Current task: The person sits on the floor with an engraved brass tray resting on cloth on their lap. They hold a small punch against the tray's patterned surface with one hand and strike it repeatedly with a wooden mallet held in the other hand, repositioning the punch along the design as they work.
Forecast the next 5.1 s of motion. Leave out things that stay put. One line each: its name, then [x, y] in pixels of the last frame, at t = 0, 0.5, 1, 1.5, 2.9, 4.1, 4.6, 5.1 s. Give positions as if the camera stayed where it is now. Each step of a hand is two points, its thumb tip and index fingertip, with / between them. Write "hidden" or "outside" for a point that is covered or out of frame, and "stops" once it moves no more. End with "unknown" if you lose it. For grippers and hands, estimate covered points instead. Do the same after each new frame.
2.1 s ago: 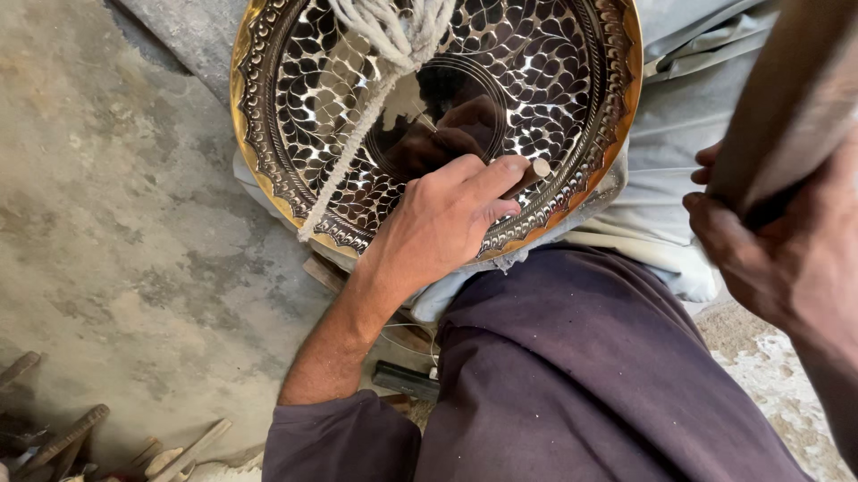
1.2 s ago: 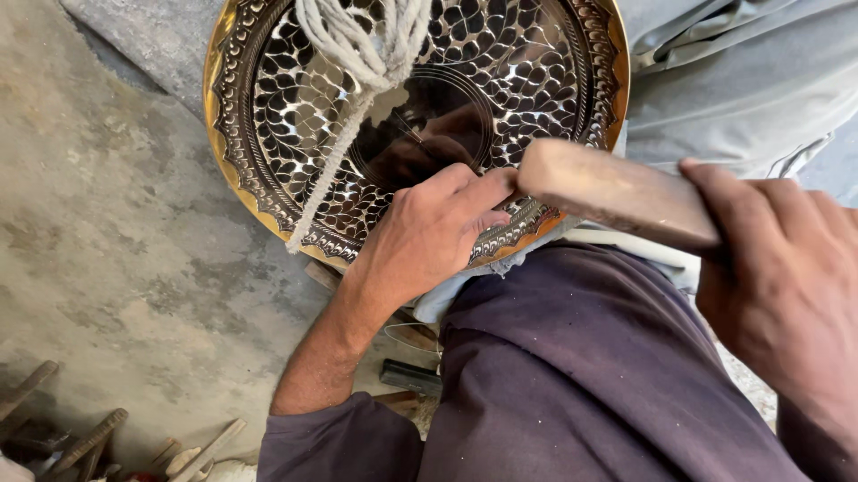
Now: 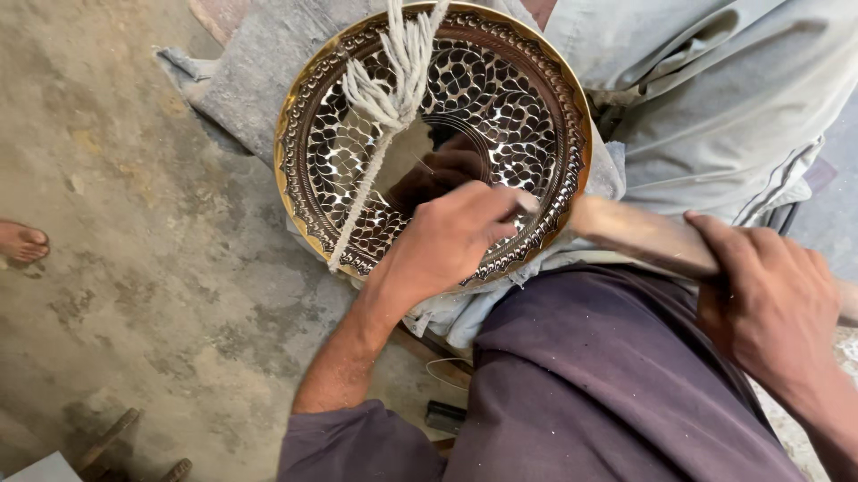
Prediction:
wooden mallet stick: [677, 249] [636, 150] [598, 150] [611, 139] [621, 179] [776, 193] [786, 169] [788, 167]
small metal punch: [520, 206] [486, 199] [489, 204] [491, 200] [497, 209] [550, 230] [465, 236] [326, 351]
left hand: [515, 227]/[523, 197] [508, 222]/[488, 192] [511, 220]/[490, 199] [508, 221]/[491, 188] [511, 225]/[499, 189] [498, 242]/[549, 220] [513, 272]/[445, 243] [337, 347]/[331, 342]
right hand: [722, 287]/[703, 222] [725, 149]/[668, 106] [671, 151]/[625, 97] [669, 168]/[641, 114] [702, 194]/[669, 138] [711, 261]/[766, 216] [738, 205]/[774, 164] [740, 194]/[764, 163]

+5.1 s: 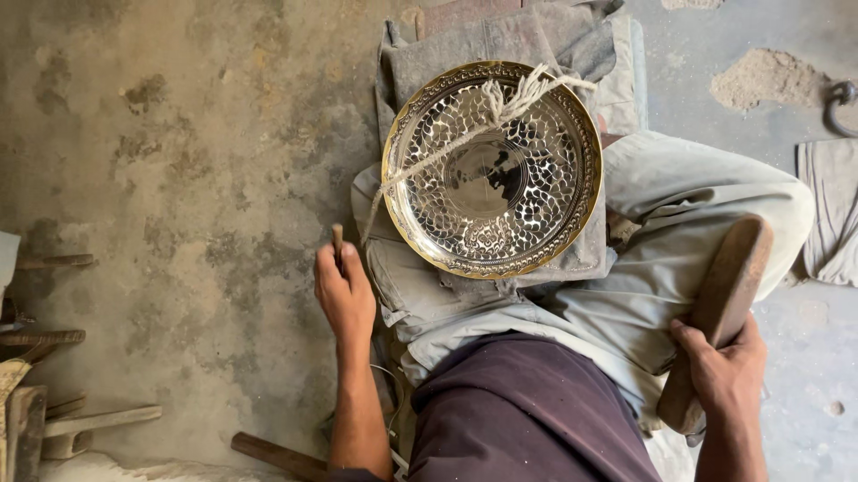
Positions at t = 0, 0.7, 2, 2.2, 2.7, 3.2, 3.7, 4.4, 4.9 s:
wooden mallet stick: [717, 319] [720, 316] [741, 210] [704, 198] [663, 205] [685, 246] [688, 283] [684, 308] [684, 281]
small metal punch: [338, 245] [408, 227] [484, 213] [519, 212] [540, 219] [554, 233] [552, 242] [544, 251] [500, 192]
left hand: [349, 244]/[343, 245] [431, 230]/[419, 231] [496, 224]/[491, 208] [524, 230]/[523, 202] [517, 233]/[539, 217] [516, 233]/[550, 226] [516, 237]/[542, 236] [519, 243]/[544, 246] [492, 208]/[501, 193]
right hand: [679, 323]/[704, 312] [681, 321]/[706, 314] [696, 248]/[735, 235] [678, 249]/[710, 200] [647, 240]/[674, 198] [630, 281]/[676, 268] [634, 311]/[685, 304] [636, 333]/[682, 320] [642, 315]/[684, 299]

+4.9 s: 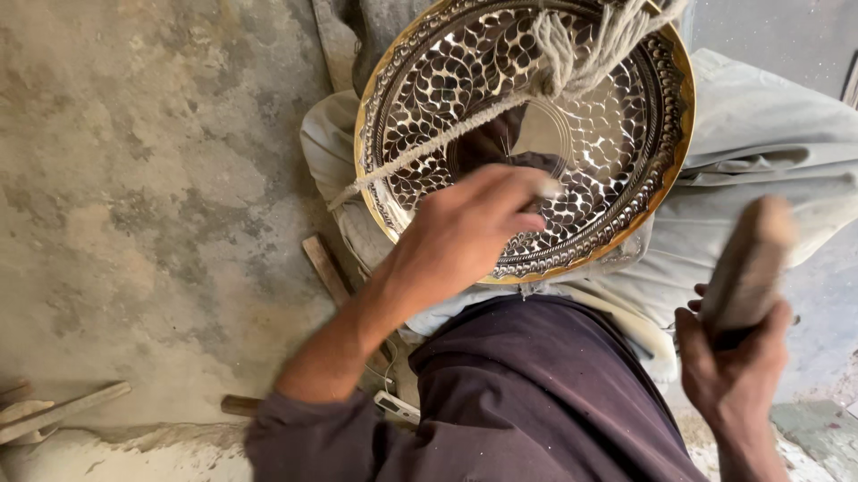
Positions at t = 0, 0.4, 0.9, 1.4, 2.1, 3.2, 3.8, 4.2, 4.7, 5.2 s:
wooden mallet stick: [744, 277] [753, 178] [549, 164] [529, 171] [577, 226] [562, 162] [567, 160] [560, 173] [564, 163] [573, 185]
small metal punch: [542, 194] [454, 211] [462, 217] [459, 228] [381, 259] [484, 228] [487, 224] [495, 230] [491, 223] [497, 235]
left hand: [530, 216]/[545, 197] [483, 218]/[463, 216] [486, 218]/[463, 219] [484, 226]/[462, 232] [431, 260]/[403, 257] [517, 227]/[496, 231] stops
right hand: [686, 312]/[738, 296] [712, 238]/[772, 180] [616, 146]/[575, 90] [609, 159]/[549, 104] [657, 203]/[608, 147] [670, 176]/[601, 116] [639, 135]/[600, 109] [625, 146]/[586, 113] [632, 154]/[601, 105] [648, 182]/[591, 124]

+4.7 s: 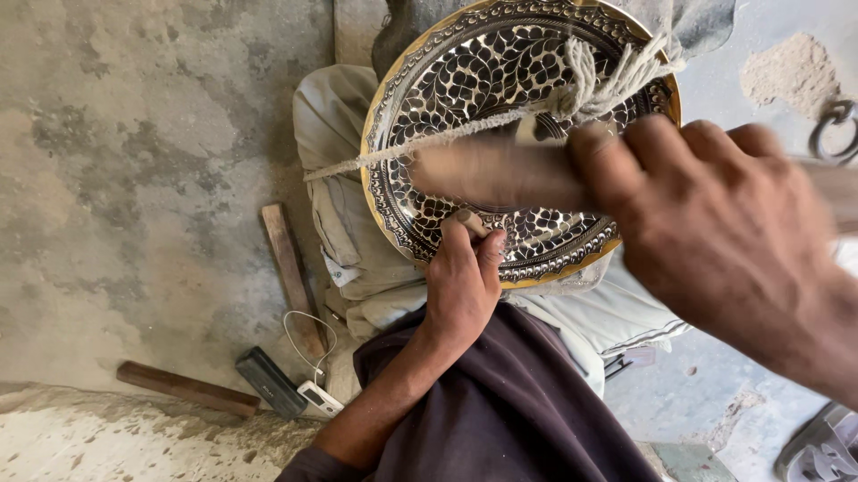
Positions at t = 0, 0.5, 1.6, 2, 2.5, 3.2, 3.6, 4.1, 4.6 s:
wooden mallet stick: [563, 177] [569, 197] [629, 167] [554, 144] [564, 183] [554, 172] [568, 188] [561, 168] [563, 196]
right hand: [625, 181]/[607, 131] [635, 208]/[599, 144] [666, 182]/[617, 132] [650, 171]/[605, 105] [610, 165]/[575, 133] [635, 186]/[608, 140] [622, 176]/[581, 132] [646, 190]/[629, 138] [639, 207]/[611, 156]

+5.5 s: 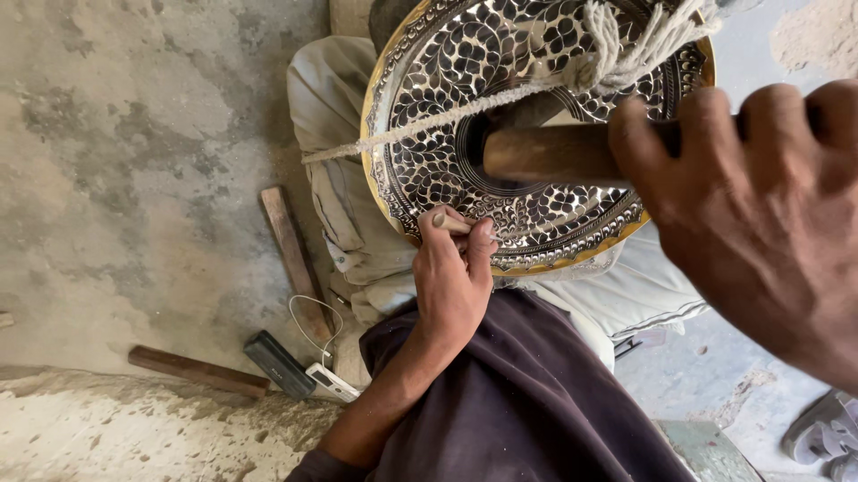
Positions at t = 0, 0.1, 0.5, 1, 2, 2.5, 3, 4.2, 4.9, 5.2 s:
wooden mallet stick: [610, 153] [564, 164] [573, 185] [607, 148] [554, 175] [547, 155] [563, 172] [584, 163] [557, 151] [557, 160]
small metal punch: [454, 225] [454, 225] [466, 228] [458, 222] [472, 227] [464, 220] [479, 223] [463, 215] stops
left hand: [487, 223]/[464, 219] [487, 226]/[462, 223] [492, 229]/[475, 228] [487, 222]/[469, 220] [495, 222]/[475, 234] [492, 225]/[475, 223] [502, 226]/[484, 227] [489, 227]/[465, 201] [493, 224]/[472, 216] [496, 226]/[473, 224]
right hand: [648, 166]/[644, 104] [622, 167]/[595, 109] [626, 205]/[597, 135] [680, 165]/[628, 107] [613, 167]/[557, 125] [614, 157]/[573, 114] [643, 167]/[590, 123] [676, 176]/[614, 117] [642, 155]/[602, 104] [610, 173]/[596, 122]

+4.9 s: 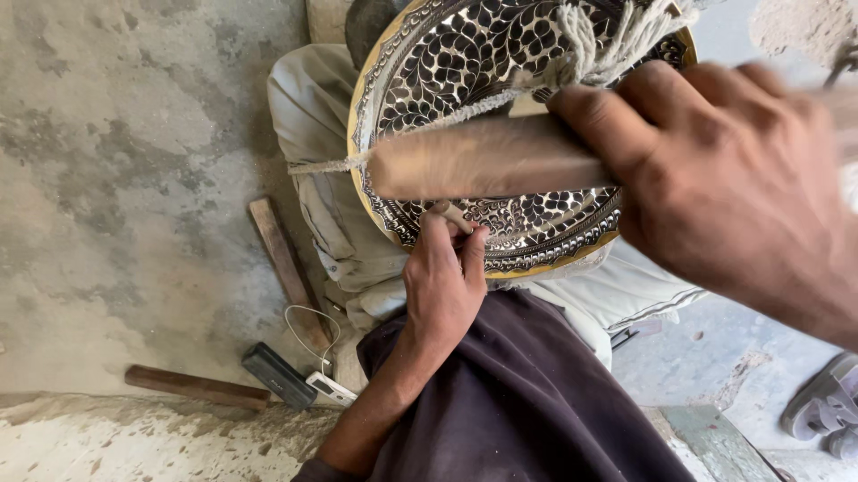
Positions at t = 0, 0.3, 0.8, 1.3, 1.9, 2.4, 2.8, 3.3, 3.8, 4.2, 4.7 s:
wooden mallet stick: [543, 154] [544, 163] [560, 169] [542, 175] [537, 169] [558, 184] [556, 182] [649, 138] [654, 43] [701, 256] [586, 306]
small metal punch: [456, 218] [458, 220] [461, 224] [466, 229] [464, 225] [468, 232] [458, 228] [483, 275] [505, 222] [498, 306] [484, 266]
engraved brass tray: [520, 123] [520, 123] [520, 123] [520, 123] [520, 123] [520, 123] [520, 123] [520, 123] [524, 75] [513, 79] [513, 79]
left hand: [484, 228]/[463, 221] [488, 229]/[464, 228] [488, 229]/[465, 225] [487, 231]/[464, 228] [489, 232]/[465, 229] [484, 234]/[460, 222] [485, 234]/[461, 232] [473, 288]/[469, 272] [495, 250]/[492, 225] [487, 300]/[484, 280] [502, 260]/[469, 247]
right hand: [628, 155]/[585, 105] [597, 175]/[581, 123] [617, 166]/[596, 118] [616, 183]/[594, 135] [620, 174]/[604, 124] [618, 179]/[608, 142] [621, 198]/[599, 136] [629, 230]/[683, 153] [613, 151]/[669, 94] [655, 275]/[708, 259] [581, 368]/[620, 333]

